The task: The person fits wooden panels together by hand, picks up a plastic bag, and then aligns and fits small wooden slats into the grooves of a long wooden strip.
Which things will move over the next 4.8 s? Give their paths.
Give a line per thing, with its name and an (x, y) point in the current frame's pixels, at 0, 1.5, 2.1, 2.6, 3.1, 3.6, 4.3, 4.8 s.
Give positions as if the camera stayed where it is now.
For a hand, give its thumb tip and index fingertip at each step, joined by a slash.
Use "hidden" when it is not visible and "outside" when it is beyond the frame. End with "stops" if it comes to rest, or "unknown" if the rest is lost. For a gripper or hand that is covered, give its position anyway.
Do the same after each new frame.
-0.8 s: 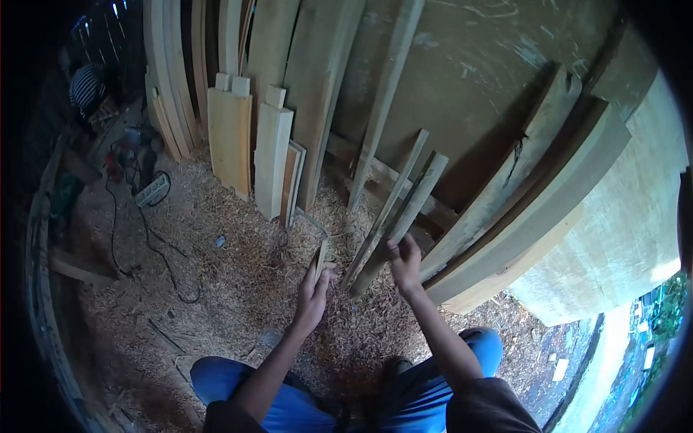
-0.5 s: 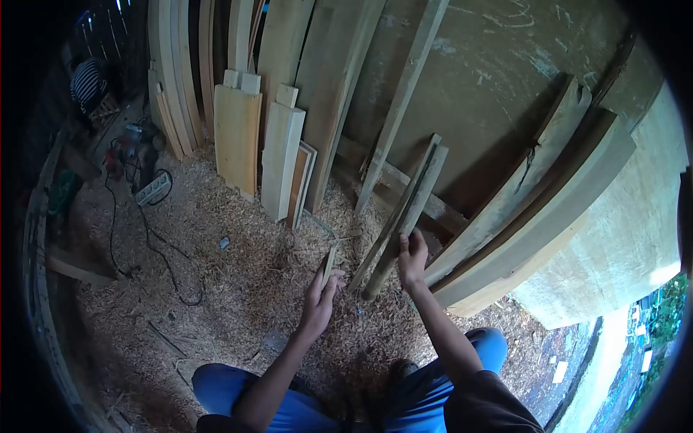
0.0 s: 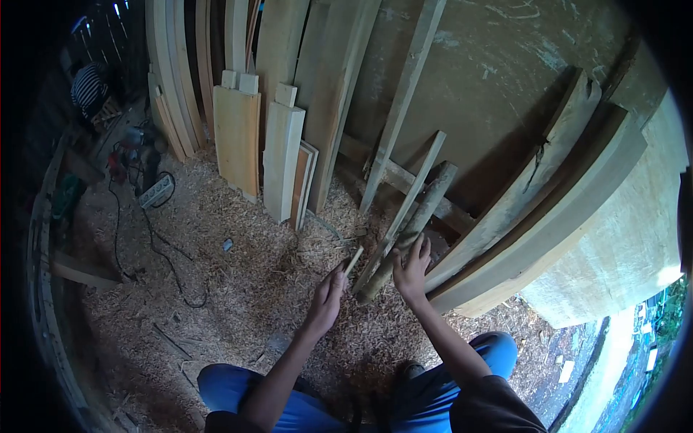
dark grey flat slat: (172, 341) (172, 341) (172, 341) (174, 337) (202, 320) (286, 281) (366, 237) (371, 236)
left hand: (342, 275)/(345, 260) (298, 287)/(296, 274) (214, 358)/(202, 348) (195, 351)/(184, 344) (210, 346)/(204, 344) (260, 325)/(258, 321) (285, 308)/(281, 297) (209, 347)/(200, 338)
right hand: (400, 248)/(425, 232) (318, 273)/(314, 256) (233, 337)/(225, 330) (211, 371)/(205, 362) (228, 360)/(216, 348) (275, 293)/(266, 274) (342, 271)/(338, 251) (235, 332)/(226, 322)

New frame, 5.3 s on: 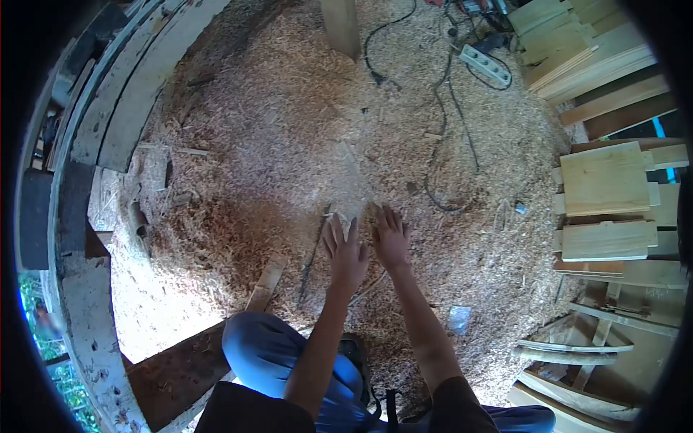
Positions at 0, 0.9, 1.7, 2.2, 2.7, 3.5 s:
long pale wooden slat: (357, 179) (389, 242) (536, 284) (577, 349) (581, 364) (597, 358)
small pale wooden slat: hidden (339, 246) (494, 260) (510, 284) (590, 296) (583, 330)
left hand: (362, 243)/(349, 219) (349, 264)/(338, 243) (471, 272)/(474, 262) (494, 300)/(496, 289) (577, 314)/(576, 309) (572, 340)/(571, 337)
right hand: (377, 227)/(381, 207) (406, 289)/(413, 268) (548, 320)/(555, 304) (572, 367)/(578, 357) (587, 367)/(594, 360) (597, 361)/(599, 356)

